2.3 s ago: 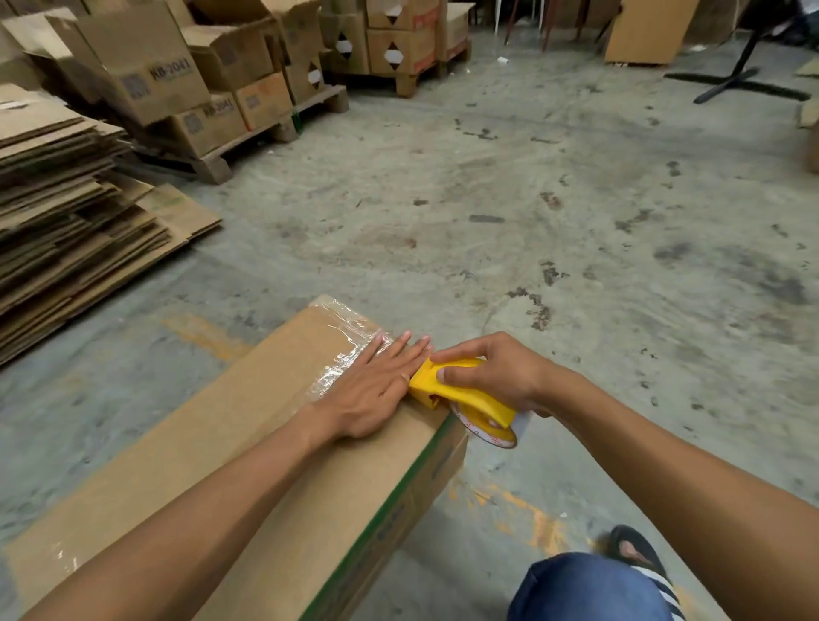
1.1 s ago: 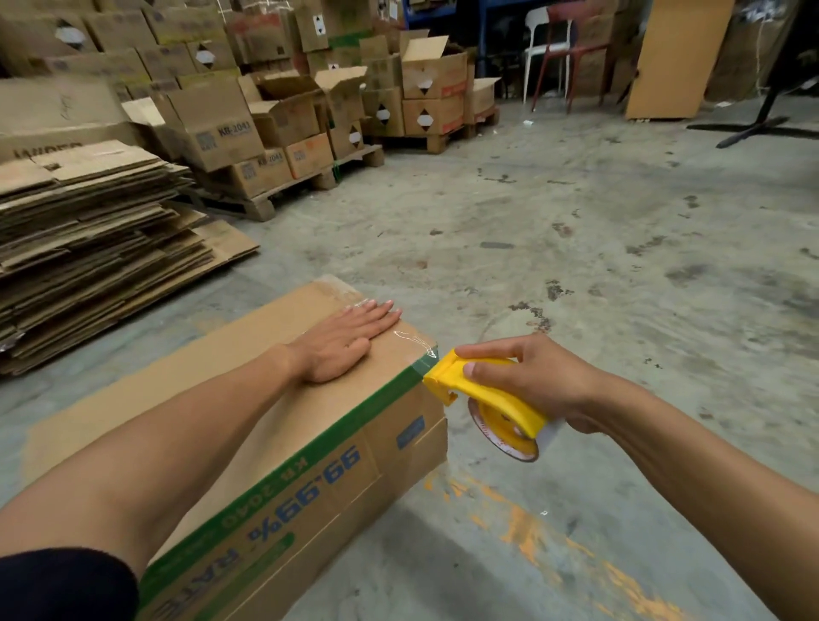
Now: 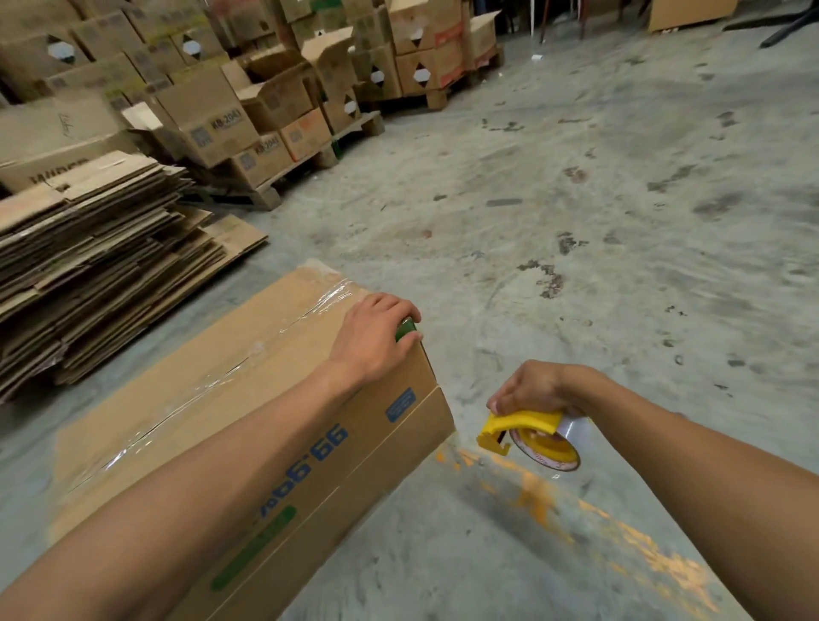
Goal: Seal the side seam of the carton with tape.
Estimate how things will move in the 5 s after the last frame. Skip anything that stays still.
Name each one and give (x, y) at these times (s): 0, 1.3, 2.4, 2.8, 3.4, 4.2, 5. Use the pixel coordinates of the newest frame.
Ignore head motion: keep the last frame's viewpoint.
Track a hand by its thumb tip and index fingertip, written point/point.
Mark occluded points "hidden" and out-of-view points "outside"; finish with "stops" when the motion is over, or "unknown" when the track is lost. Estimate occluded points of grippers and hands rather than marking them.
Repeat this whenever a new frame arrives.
brown carton with green stripe: (262, 435) (334, 370) stops
yellow tape dispenser: (531, 438) (409, 436) (477, 360) (470, 385) (309, 407) (294, 404) (314, 415)
left hand: (418, 330)/(417, 317) (307, 436)/(327, 400) (394, 347)/(391, 363) (240, 369)/(219, 375) (146, 379)/(144, 385) (153, 377)/(153, 380) (200, 429)/(220, 437)
right hand: (490, 408)/(490, 405) (361, 413)/(344, 404) (455, 299)/(411, 294) (429, 345)/(400, 335) (259, 383)/(254, 374) (246, 375)/(243, 367) (265, 388)/(264, 381)

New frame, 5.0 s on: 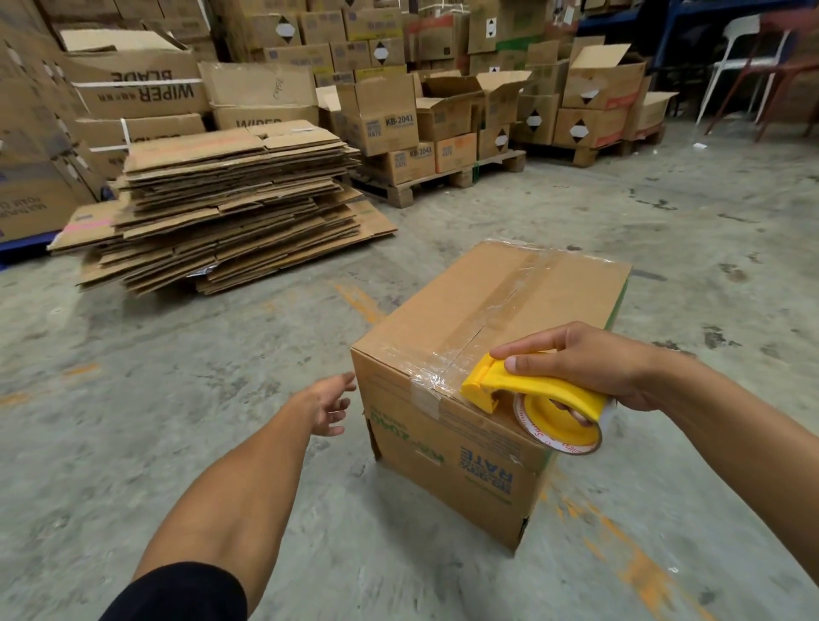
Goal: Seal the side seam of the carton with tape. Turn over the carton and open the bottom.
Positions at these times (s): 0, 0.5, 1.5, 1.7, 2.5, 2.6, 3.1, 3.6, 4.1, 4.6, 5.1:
brown carton with green stripe: (484, 382) (484, 382) (484, 382) (484, 382) (484, 382) (484, 382) (484, 382) (495, 361) (493, 375) (438, 368) (442, 375)
yellow tape dispenser: (540, 402) (536, 403) (550, 409) (636, 458) (669, 473) (697, 488) (707, 503) (737, 575) (653, 588) (482, 587) (472, 614)
left hand: (353, 374)/(361, 388) (311, 306)/(352, 305) (443, 358)/(464, 342) (442, 360)/(460, 340) (547, 397)/(557, 365) (542, 395)/(554, 366) (561, 412)/(560, 366) (562, 425)/(552, 364) (502, 440)/(514, 382) (314, 402)/(327, 357) (318, 356)/(310, 334)
right hand: (504, 361)/(492, 355) (503, 361)/(489, 355) (512, 364)/(498, 356) (591, 408)/(563, 395) (623, 421)/(591, 405) (652, 434)/(613, 416) (658, 444)/(621, 432) (677, 563)/(682, 560) (609, 577)/(579, 556) outside/(448, 603) (470, 558)/(456, 556)

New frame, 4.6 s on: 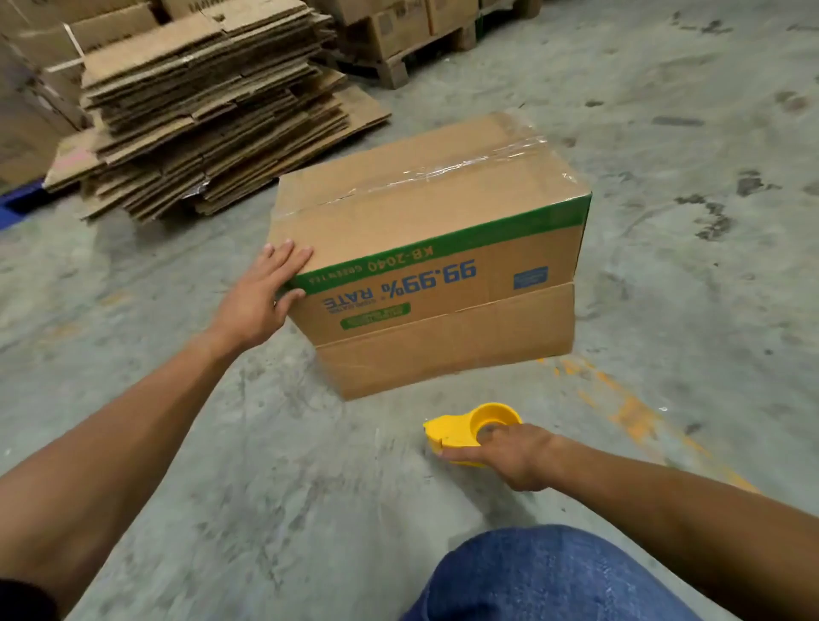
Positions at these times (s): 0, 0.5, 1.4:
brown carton with green stripe: (433, 253) (436, 259) (427, 271)
yellow tape dispenser: (473, 433) (459, 450) hidden
left hand: (300, 292)/(305, 248) (295, 247)/(287, 228) (311, 202)/(288, 193)
right hand: (509, 464)/(446, 448) (454, 408)/(446, 410) (511, 149)/(534, 127)

